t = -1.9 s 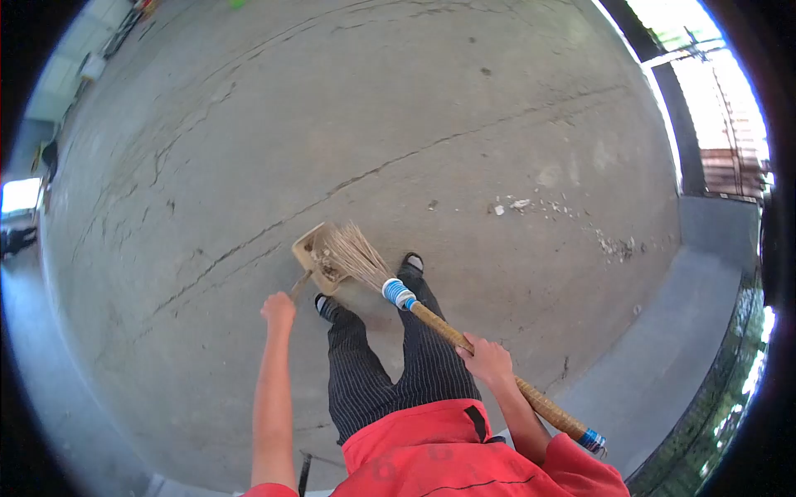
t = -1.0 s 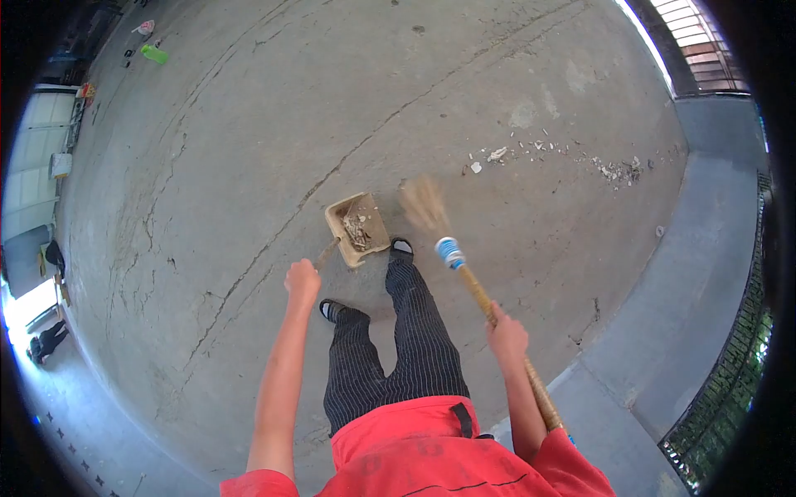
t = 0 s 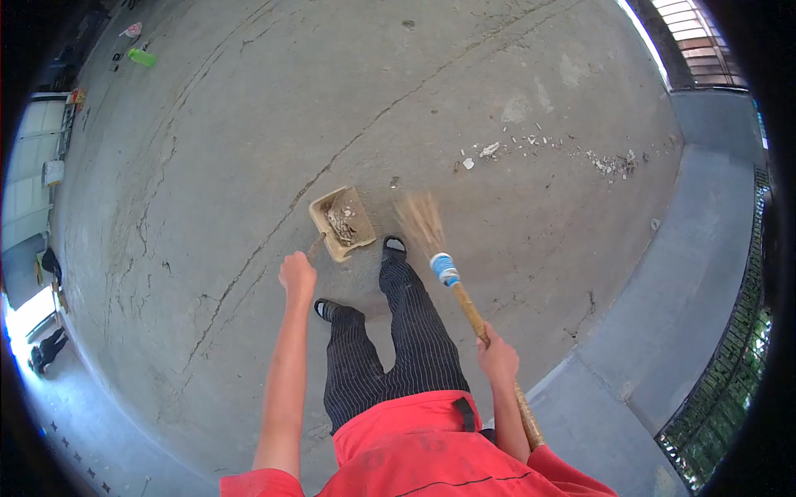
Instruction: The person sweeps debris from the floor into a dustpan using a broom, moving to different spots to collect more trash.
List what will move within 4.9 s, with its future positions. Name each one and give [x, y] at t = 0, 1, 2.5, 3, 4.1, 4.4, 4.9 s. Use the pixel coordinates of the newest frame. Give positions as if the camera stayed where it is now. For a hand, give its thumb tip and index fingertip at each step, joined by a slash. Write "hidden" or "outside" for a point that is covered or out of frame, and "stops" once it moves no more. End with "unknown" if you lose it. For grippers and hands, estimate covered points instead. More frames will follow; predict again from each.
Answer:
straw broom with blue-banded handle: [460, 294] [509, 242] [418, 280] [430, 278] [441, 277] [482, 264] [477, 249]
beige long-handled dustpan: [342, 222] [362, 212] [343, 210] [341, 216] [348, 217] [345, 222] [351, 206]
left hand: [303, 267]/[302, 265] [308, 257]/[298, 257] [305, 261]/[303, 260] [306, 271]/[308, 272] [297, 274]/[297, 274] [281, 290]/[273, 287] [308, 270]/[302, 269]
right hand: [482, 343]/[491, 325] [525, 282]/[534, 265] [461, 322]/[466, 301] [464, 317]/[469, 301] [477, 321]/[482, 304] [520, 323]/[527, 300] [502, 292]/[511, 279]

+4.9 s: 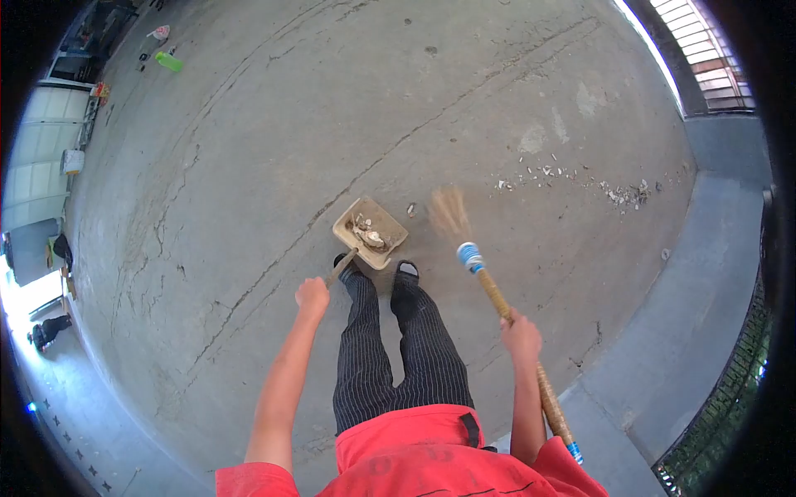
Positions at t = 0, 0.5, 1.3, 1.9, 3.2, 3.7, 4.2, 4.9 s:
straw broom with blue-banded handle: [486, 281] [449, 306] [430, 319] [441, 360] [429, 355] [381, 390] [412, 336] [368, 379]
beige long-handled dustpan: [369, 232] [365, 237] [340, 280] [313, 311] [321, 295] [312, 292] [311, 301] [298, 308]
left hand: [325, 291]/[319, 289] [324, 285]/[322, 285] [309, 320]/[308, 316] [302, 331]/[303, 328] [303, 310]/[303, 306] [298, 313]/[299, 311] [297, 318]/[298, 315] [294, 350]/[295, 347]
right hand: [508, 322]/[517, 310] [482, 356]/[489, 341] [451, 354]/[465, 342] [475, 446]/[480, 450] [500, 451]/[500, 419] [472, 477]/[468, 444] [474, 440]/[481, 408] [437, 475]/[452, 454]

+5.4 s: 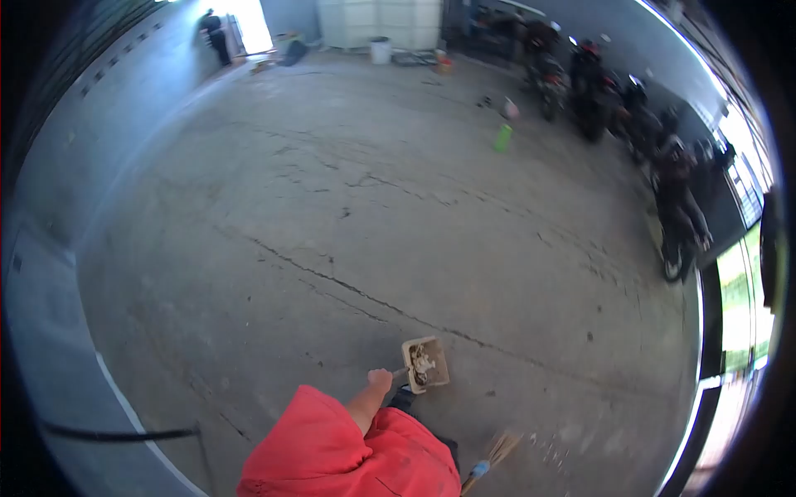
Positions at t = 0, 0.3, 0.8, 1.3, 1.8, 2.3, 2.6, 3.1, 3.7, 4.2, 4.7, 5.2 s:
straw broom with blue-banded handle: [481, 468] [479, 473] [481, 492] [412, 480] [447, 493] [458, 492] [492, 489] [529, 488] [509, 469] [528, 465] [510, 469] [543, 444]
beige long-handled dustpan: [424, 364] [425, 368] [452, 401] [453, 398] [483, 417] [490, 407] [503, 415] [515, 421] [514, 413] stops
left hand: [384, 380]/[385, 379] [382, 382]/[382, 381] [407, 411]/[404, 405] [400, 381]/[396, 372] [449, 391]/[448, 386] [464, 398]/[463, 393] [481, 407]/[480, 403] [500, 407]/[502, 399] [501, 406]/[504, 401] [504, 405]/[505, 400] [496, 404]/[498, 398] [486, 406]/[487, 400]
right hand: [478, 464]/[491, 454] [485, 450]/[495, 443] [469, 490]/[475, 489] outside outside outside outside outside outside/[498, 494] [513, 491]/[516, 489] outside/[505, 496] [535, 467]/[538, 463]

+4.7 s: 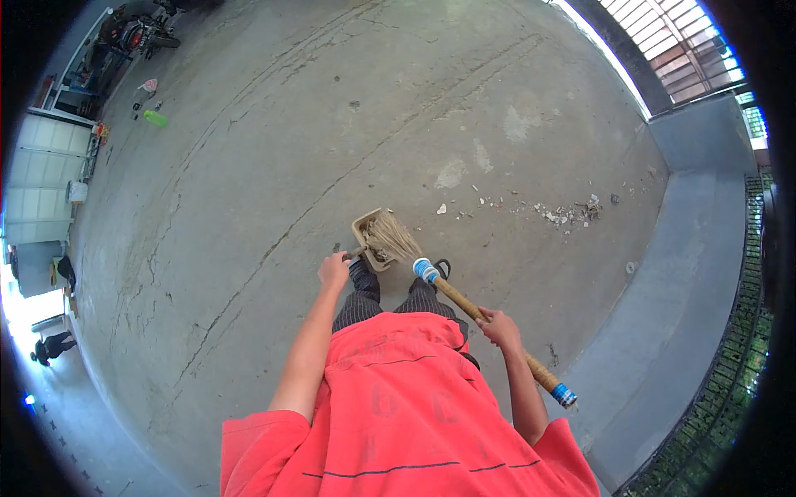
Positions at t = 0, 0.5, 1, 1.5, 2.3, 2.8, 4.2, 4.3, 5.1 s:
straw broom with blue-banded handle: [445, 287] [441, 227] [457, 280] [480, 268] [422, 312] [451, 278] [408, 313] [408, 319] [423, 330]
beige long-handled dustpan: [376, 241] [379, 242] [374, 245] [375, 245] [362, 250] [366, 251] [342, 264] [341, 264] [345, 272]
left hand: [349, 261]/[345, 252] [344, 275]/[340, 267] [343, 272]/[341, 264] [341, 268]/[339, 261] [339, 268]/[338, 259] [331, 274]/[333, 269] [317, 290]/[316, 283] [316, 290]/[315, 285] [309, 294]/[310, 287]
right hand: [480, 322]/[482, 309] [465, 256]/[467, 244] [482, 305]/[480, 294] [502, 318]/[508, 304] [446, 347]/[451, 333] [466, 318]/[473, 304] [437, 342]/[440, 328] [439, 349]/[443, 335] [438, 364]/[446, 351]

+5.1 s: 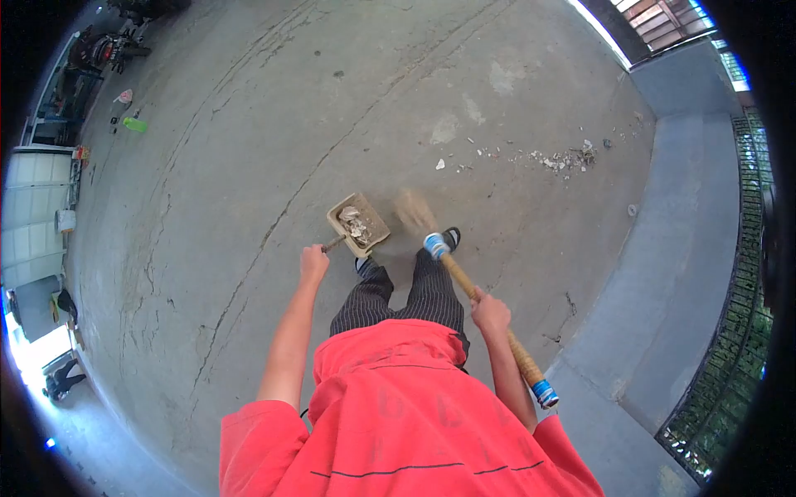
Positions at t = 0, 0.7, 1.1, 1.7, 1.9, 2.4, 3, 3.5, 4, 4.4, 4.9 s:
straw broom with blue-banded handle: [453, 267] [466, 277] [441, 288] [441, 271] [438, 268] [412, 282] [408, 264] [405, 274] [483, 264] [528, 242] [568, 184]
beige long-handled dustpan: [357, 224] [357, 228] [350, 232] [344, 234] [343, 235] [339, 234] [323, 243] [322, 244] [353, 230] [416, 199] [464, 163]
left hand: [321, 252]/[321, 246] [313, 252]/[314, 249] [311, 254]/[310, 252] [301, 259]/[302, 254] [301, 260]/[301, 255] [298, 260]/[299, 255] [285, 273]/[285, 267] [287, 272]/[286, 267] [313, 249]/[312, 243] [375, 213]/[373, 208] [428, 176]/[426, 171]
right hand: [475, 301]/[480, 287] [484, 320]/[490, 306] [458, 323]/[464, 313] [457, 308]/[463, 294] [449, 299]/[456, 288] [442, 317]/[446, 303] [426, 292]/[430, 279] [434, 306]/[439, 292] [498, 307]/[508, 296] [539, 279]/[545, 268] [580, 216]/[582, 206]

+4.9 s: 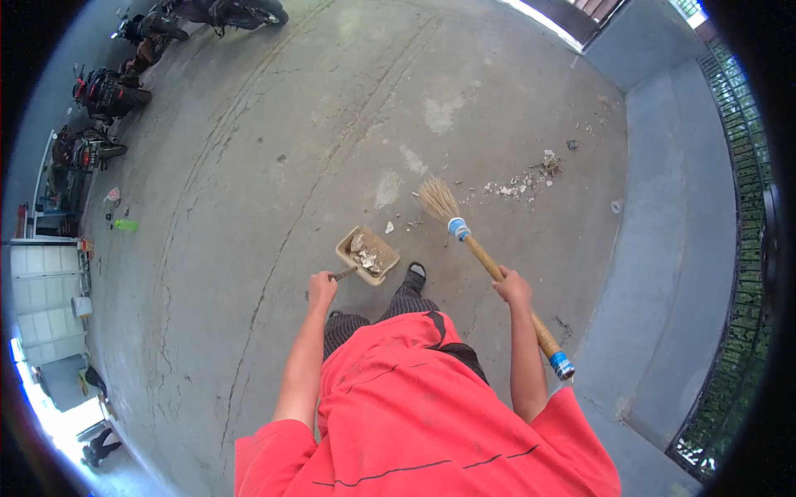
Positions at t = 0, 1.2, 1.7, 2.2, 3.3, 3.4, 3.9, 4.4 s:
straw broom with blue-banded handle: [478, 250] [433, 240] [410, 257] [424, 253] [421, 258] [434, 242] [475, 241] [414, 289]
beige long-handled dustpan: [367, 255] [352, 245] [342, 249] [343, 250] [345, 248] [344, 249] [354, 244] [352, 242]
left hand: [332, 279]/[331, 273] [324, 272]/[321, 269] [316, 274]/[313, 271] [315, 278]/[312, 273] [315, 281]/[313, 276] [316, 281]/[314, 275] [325, 273]/[323, 267] [325, 270]/[323, 263]
right hand: [495, 284]/[500, 268] [461, 276]/[464, 257] [438, 278]/[433, 267] [459, 283]/[461, 266] [454, 290]/[457, 273] [463, 277]/[469, 260] [493, 264]/[498, 258] [448, 315]/[451, 303]

